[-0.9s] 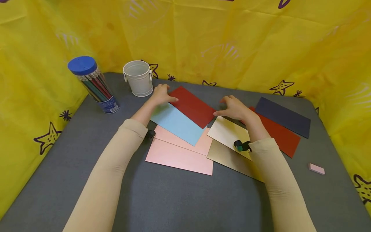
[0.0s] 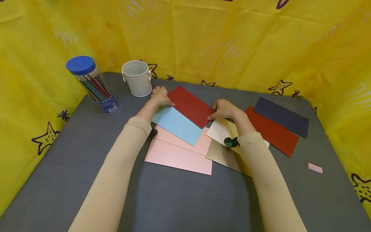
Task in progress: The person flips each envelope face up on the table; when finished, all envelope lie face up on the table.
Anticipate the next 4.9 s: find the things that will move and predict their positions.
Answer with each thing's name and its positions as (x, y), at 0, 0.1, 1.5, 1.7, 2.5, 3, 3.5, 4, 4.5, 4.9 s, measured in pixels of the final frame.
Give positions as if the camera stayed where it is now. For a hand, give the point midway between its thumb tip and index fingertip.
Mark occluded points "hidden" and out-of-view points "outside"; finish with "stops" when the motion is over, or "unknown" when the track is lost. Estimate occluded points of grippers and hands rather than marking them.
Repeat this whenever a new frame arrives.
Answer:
dark red envelope: (190, 107) (190, 106) (199, 89) (201, 87) (200, 90) (200, 93) (200, 90) (200, 92) stops
left hand: (167, 98) (167, 97) (169, 83) (171, 82) (170, 81) (174, 88) (172, 88) (171, 90) stops
right hand: (210, 114) (210, 114) (223, 89) (225, 88) (223, 95) (224, 97) (223, 97) stops

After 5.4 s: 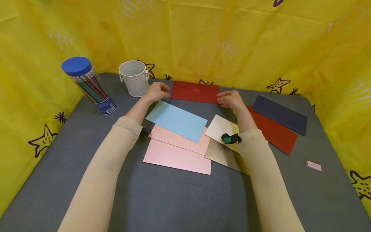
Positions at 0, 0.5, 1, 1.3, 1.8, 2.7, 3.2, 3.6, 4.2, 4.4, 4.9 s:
light blue envelope: (177, 121) (177, 121) (176, 121) (177, 121) (176, 121) (175, 119) (187, 102) (193, 97) (198, 90) (198, 90) (197, 95)
left hand: (166, 92) (162, 102) (159, 108) (158, 108) (157, 109) (156, 102) (157, 94) (162, 92) (165, 90) stops
right hand: (215, 97) (200, 112) (198, 122) (198, 124) (199, 124) (199, 118) (211, 103) (219, 96) (226, 89) (226, 89) (224, 93)

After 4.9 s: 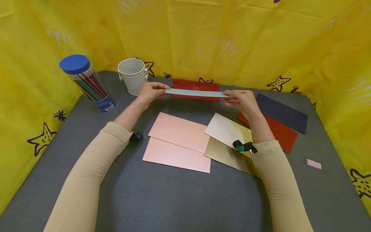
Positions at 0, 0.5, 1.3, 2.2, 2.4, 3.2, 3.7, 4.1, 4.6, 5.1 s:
left hand: (164, 88) (167, 88) (166, 94) (167, 96) (167, 96) (193, 104) (208, 119) (209, 125) stops
right hand: (223, 91) (221, 96) (219, 101) (219, 103) (219, 103) (222, 110) (226, 119) (226, 123) (227, 122) (226, 119)

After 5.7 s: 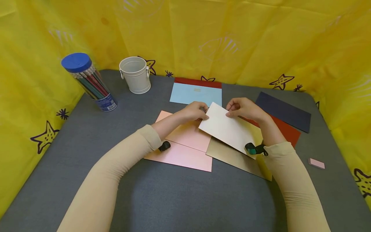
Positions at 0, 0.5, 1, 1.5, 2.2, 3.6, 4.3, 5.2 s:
cream envelope: (232, 130) (214, 114) (203, 102) (203, 99) (202, 99) (196, 100) stops
left hand: (206, 116) (186, 104) (174, 97) (172, 96) (170, 93) (167, 97) (168, 97) (169, 109)
right hand: (226, 113) (232, 109) (232, 104) (230, 103) (229, 99) (221, 103) (220, 105) (211, 117)

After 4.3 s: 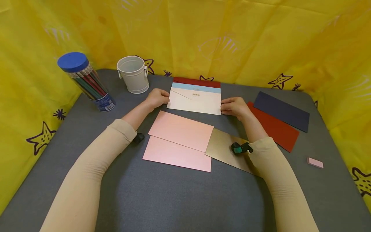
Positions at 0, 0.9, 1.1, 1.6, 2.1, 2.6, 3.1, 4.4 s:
peach pink envelope: (181, 131) (181, 131) (181, 131) (181, 131) (181, 131) (180, 132) (178, 127) (194, 103)
left hand: (167, 97) (167, 109) (167, 114) (162, 117) (161, 119) (160, 120) (156, 113) (161, 98)
right hand: (219, 104) (210, 116) (206, 122) (204, 127) (203, 132) (202, 131) (200, 124) (220, 102)

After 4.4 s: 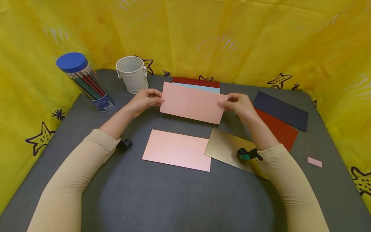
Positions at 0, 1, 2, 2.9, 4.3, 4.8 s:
left hand: (160, 98) (163, 95) (166, 101) (164, 101) (212, 127) (214, 136)
right hand: (219, 101) (222, 102) (220, 107) (216, 109) (229, 129) (238, 144)

